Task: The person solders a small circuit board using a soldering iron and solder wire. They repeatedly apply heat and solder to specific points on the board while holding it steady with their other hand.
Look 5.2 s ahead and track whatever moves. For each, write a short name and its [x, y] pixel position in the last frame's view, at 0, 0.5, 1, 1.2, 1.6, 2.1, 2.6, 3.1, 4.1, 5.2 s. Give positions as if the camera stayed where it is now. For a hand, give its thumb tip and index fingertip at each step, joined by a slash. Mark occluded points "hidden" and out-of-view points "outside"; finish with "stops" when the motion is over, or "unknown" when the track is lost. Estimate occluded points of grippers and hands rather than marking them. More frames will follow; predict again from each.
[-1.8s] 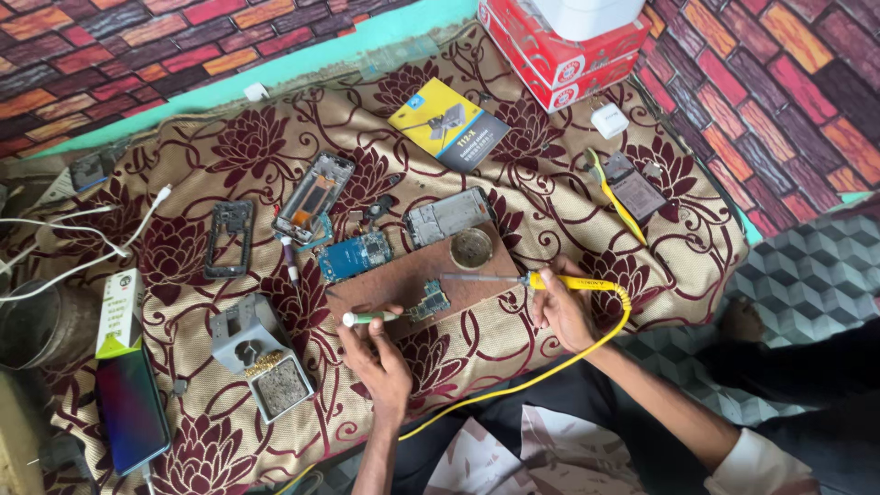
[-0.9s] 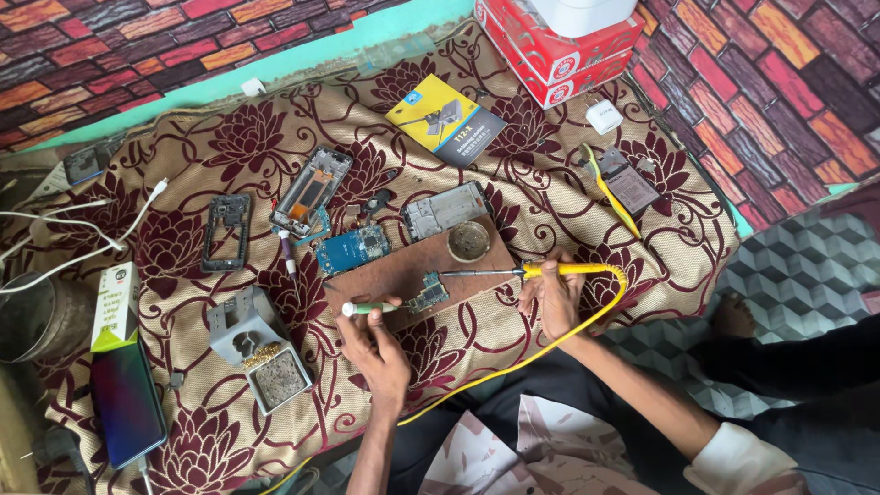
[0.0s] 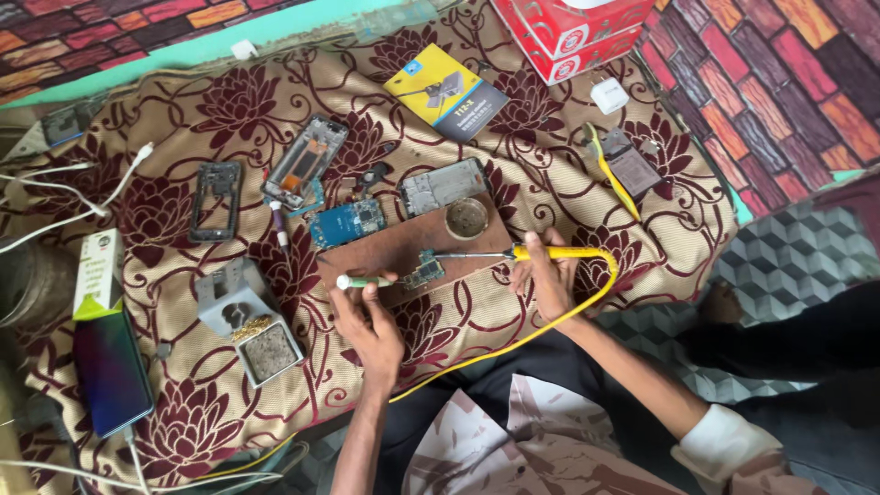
yellow soldering iron: [529, 253] [527, 259] [516, 265] [510, 265] [503, 262] [558, 227] [560, 220] [560, 245] [554, 268] [553, 268]
green screwdriver with white cap: [360, 282] [365, 275] [366, 282] [362, 285] [362, 285] [365, 282] [365, 287] [370, 295] [369, 311] [373, 313]
left hand: [366, 282]/[365, 277] [373, 278]/[373, 278] [375, 284]/[375, 283] [368, 288]/[365, 283] [367, 287]/[363, 279] [372, 285]/[369, 280] [371, 292]/[368, 293] [375, 302]/[371, 298] [377, 312]/[376, 312] [378, 314]/[375, 314]
right hand: [532, 236]/[530, 250] [522, 249]/[525, 252] [507, 264]/[503, 261] [491, 264]/[500, 269] [489, 254]/[507, 263] [556, 210]/[562, 228] [557, 203]/[566, 211] [561, 251]/[564, 234] [557, 261]/[547, 261] [558, 262]/[545, 260]

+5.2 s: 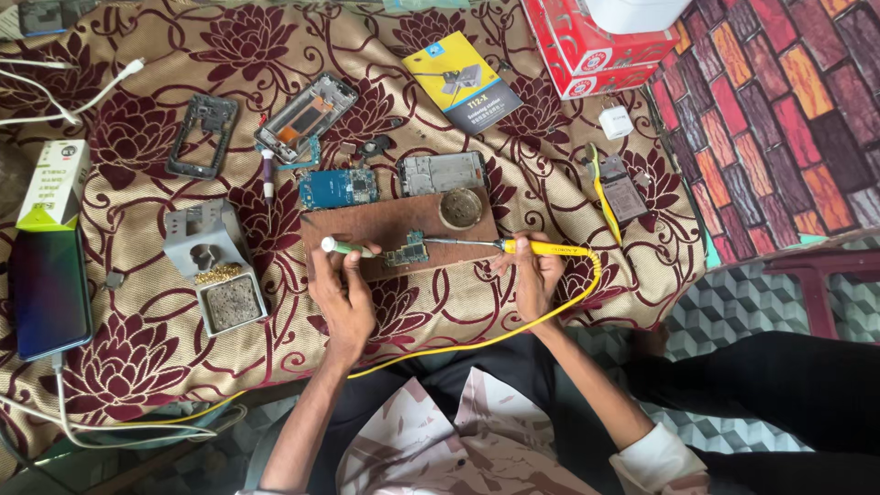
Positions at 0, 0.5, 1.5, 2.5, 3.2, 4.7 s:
yellow soldering iron: [517, 246] [518, 247] [504, 277] [476, 282] [470, 304] [538, 248]
right hand: [523, 241]/[512, 239] [521, 241]/[511, 242] [494, 274]/[497, 267] [456, 272]/[468, 276] [469, 306]/[467, 303] [534, 254]/[539, 238]

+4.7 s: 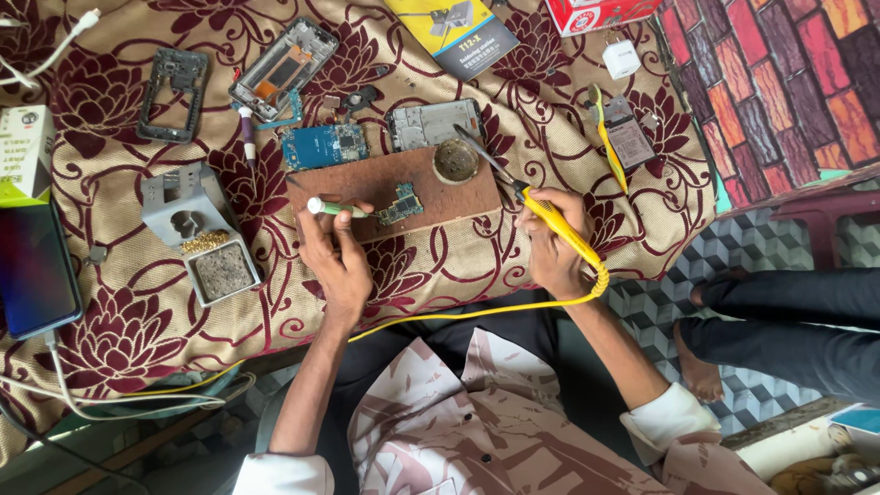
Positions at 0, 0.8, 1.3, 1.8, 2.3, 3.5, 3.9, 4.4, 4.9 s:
yellow soldering iron: [536, 205] [515, 201] stops
right hand: [532, 211]/[537, 194] [530, 192]/[511, 190] [520, 194]/[502, 191] [526, 194]/[507, 192] [527, 192]/[508, 190] [526, 195]/[507, 195] stops

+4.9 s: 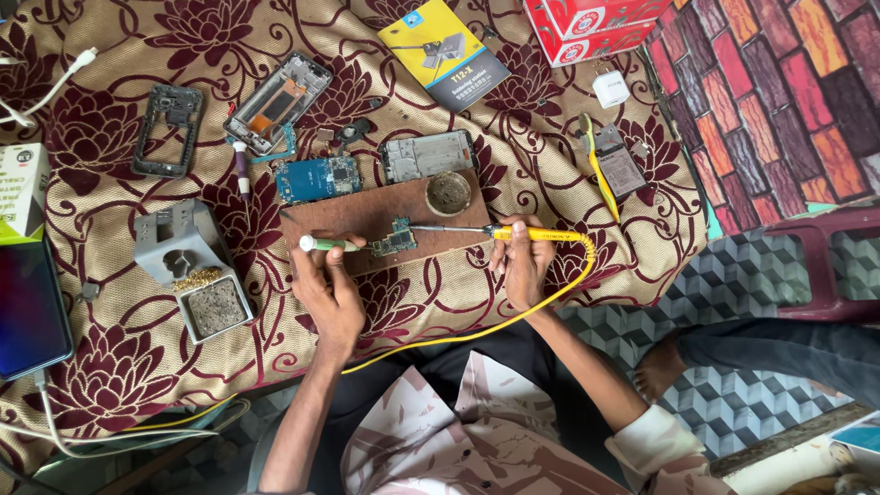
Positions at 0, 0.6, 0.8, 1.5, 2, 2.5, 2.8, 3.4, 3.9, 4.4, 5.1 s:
yellow soldering iron: [506, 232] [507, 239] [505, 239] [504, 242] [502, 239] [518, 225] [527, 224] [527, 222] [508, 232] [506, 236] [500, 239]
right hand: [520, 224]/[502, 225] [511, 229]/[503, 235] [509, 231]/[503, 236] [508, 233]/[501, 239] [502, 232]/[501, 239] [526, 225]/[518, 219] [526, 219]/[522, 215] [532, 218]/[522, 217] [524, 224]/[506, 226] [518, 227]/[503, 229] [502, 231]/[495, 238]

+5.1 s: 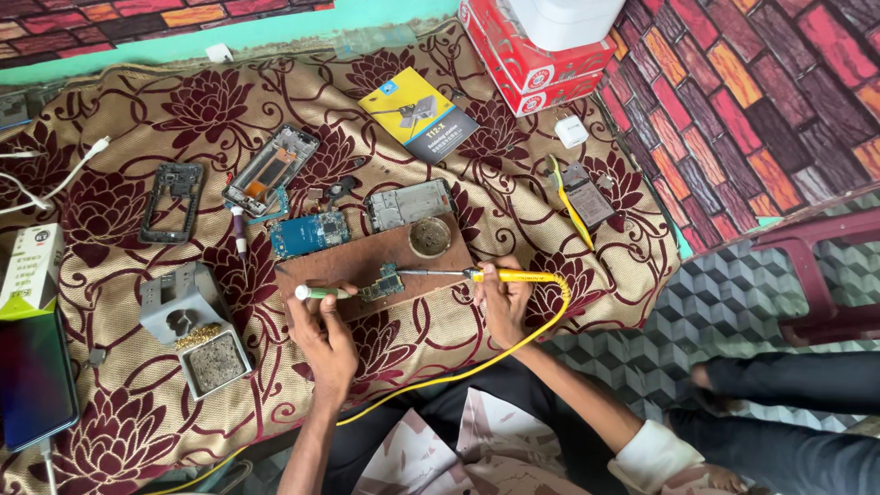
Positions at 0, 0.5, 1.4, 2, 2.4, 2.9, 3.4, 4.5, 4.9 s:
left hand: [325, 293]/[324, 292] [324, 296]/[322, 290] [325, 294]/[325, 289] [326, 296]/[323, 288] [324, 294]/[321, 285] [324, 293]/[320, 284] [324, 296]/[318, 284] [322, 296]/[303, 279] [327, 301]/[304, 281]

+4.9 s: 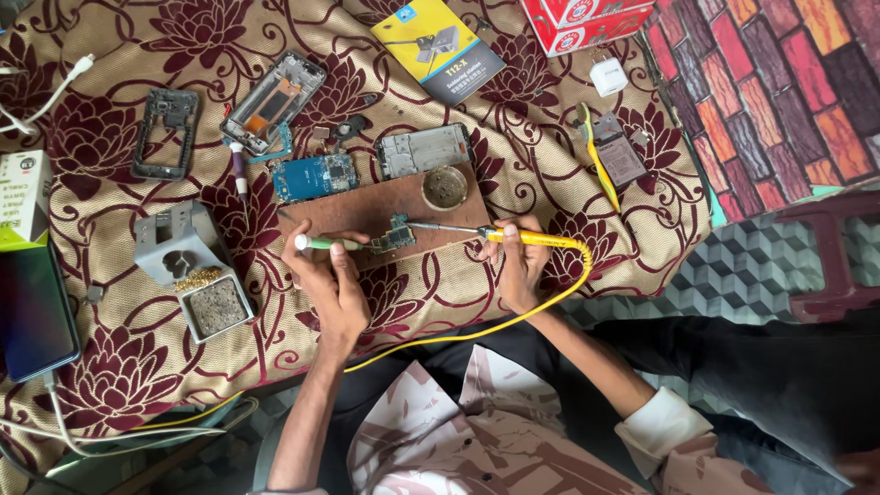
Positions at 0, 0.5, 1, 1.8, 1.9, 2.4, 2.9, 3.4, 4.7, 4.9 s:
yellow soldering iron: [500, 235] [525, 222] [528, 210] [513, 224] [514, 223] [507, 231] [504, 234] [504, 237] [518, 212] [520, 212]
green screwdriver with white cap: [322, 243] [319, 241] [321, 239] [323, 237] [322, 238] [327, 241] [330, 243] [332, 244] [333, 237] [338, 231]
left hand: [333, 246]/[309, 224] [330, 241]/[300, 216] [332, 239]/[308, 217] [335, 238]/[309, 216] [334, 238]/[305, 215] [341, 241]/[302, 217] [342, 244]/[304, 219] [345, 246]/[307, 222] [345, 240]/[309, 210] [346, 236]/[312, 206]
right hand: [508, 228]/[499, 230] [540, 218]/[525, 218] [532, 202]/[525, 200] [529, 217]/[512, 217] [530, 215]/[514, 216] [522, 225]/[506, 223] [518, 227]/[502, 225] [514, 229]/[502, 230] [518, 210]/[516, 203] [522, 210]/[517, 203]

